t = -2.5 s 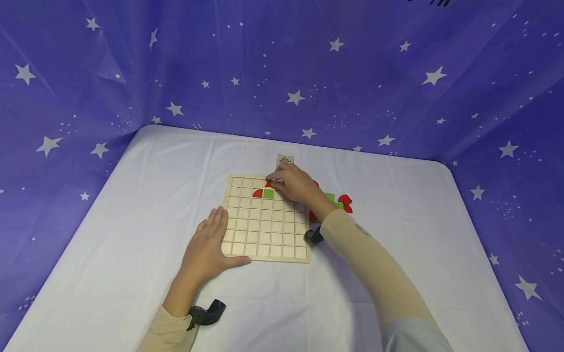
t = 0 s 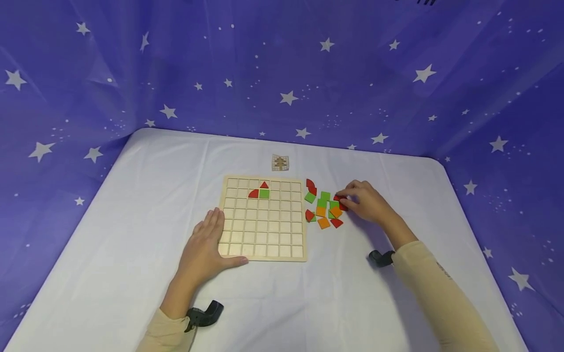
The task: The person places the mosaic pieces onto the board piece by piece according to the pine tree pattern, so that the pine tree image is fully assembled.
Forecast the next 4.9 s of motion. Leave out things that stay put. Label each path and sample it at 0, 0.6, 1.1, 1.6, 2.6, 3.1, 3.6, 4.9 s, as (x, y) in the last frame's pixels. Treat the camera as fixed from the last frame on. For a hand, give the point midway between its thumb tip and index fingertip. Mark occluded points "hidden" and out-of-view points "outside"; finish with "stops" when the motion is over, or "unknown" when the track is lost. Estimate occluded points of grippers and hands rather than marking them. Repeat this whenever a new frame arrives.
red quarter-circle tile: (343, 200) (344, 198) (345, 199) (350, 199) (352, 202) (353, 202) (353, 203) (312, 190)
right hand: (337, 199) (345, 199) (346, 201) (348, 201) (347, 205) (348, 206) (347, 206) (305, 192)

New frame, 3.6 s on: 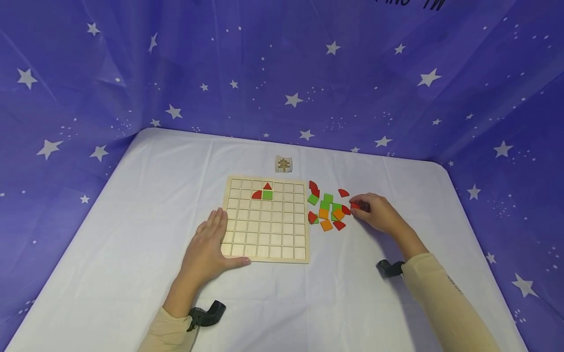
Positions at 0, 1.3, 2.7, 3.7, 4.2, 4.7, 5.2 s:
red quarter-circle tile: (356, 205) (316, 192) (278, 196) stops
right hand: (350, 209) (308, 194) (274, 197) (288, 194) (342, 191) stops

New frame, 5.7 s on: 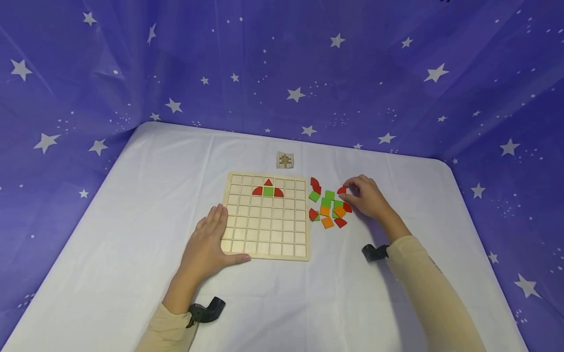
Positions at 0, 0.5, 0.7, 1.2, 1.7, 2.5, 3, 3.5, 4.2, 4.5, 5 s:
red quarter-circle tile: (342, 191) (342, 190) (342, 190) (342, 191) (339, 193) (339, 194) (339, 194) (343, 194) (285, 200) (266, 204) (256, 203)
right hand: (342, 192) (340, 193) (340, 193) (339, 192) (336, 194) (335, 193) (334, 197) (336, 196) (278, 205) (259, 210) (250, 209)

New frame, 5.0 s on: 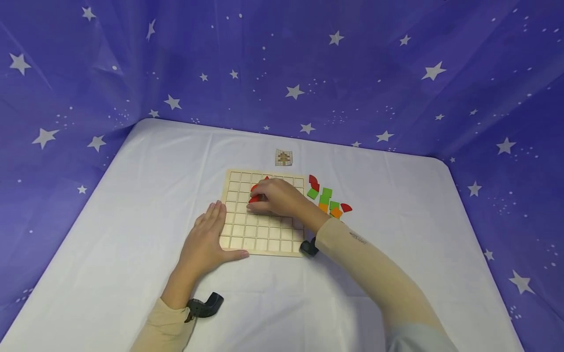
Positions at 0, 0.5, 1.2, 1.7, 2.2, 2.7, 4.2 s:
red quarter-circle tile: (255, 199) (246, 198) stops
right hand: (248, 206) (239, 204) (237, 201) (239, 201) (248, 199) (304, 192) (329, 188)

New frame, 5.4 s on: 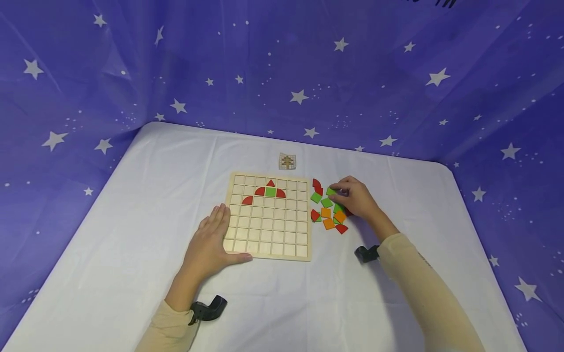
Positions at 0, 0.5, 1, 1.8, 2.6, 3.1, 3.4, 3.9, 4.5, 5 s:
green square tile: (331, 192) (329, 190) (282, 193) (258, 202) stops
right hand: (329, 193) (325, 191) (278, 196) (253, 206) (253, 204) (262, 203) (286, 202) (333, 216) (331, 223) (335, 221)

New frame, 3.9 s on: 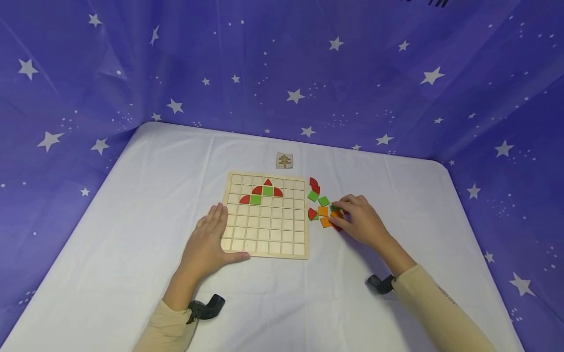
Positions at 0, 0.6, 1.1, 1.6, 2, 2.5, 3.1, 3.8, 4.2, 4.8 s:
orange square tile: (335, 215) (334, 216) (336, 216) (336, 215) (313, 210) (277, 208) (266, 204) stops
right hand: (329, 215) (327, 222) (332, 219) (331, 217) (308, 212) (271, 211) (260, 206) (260, 205) stops

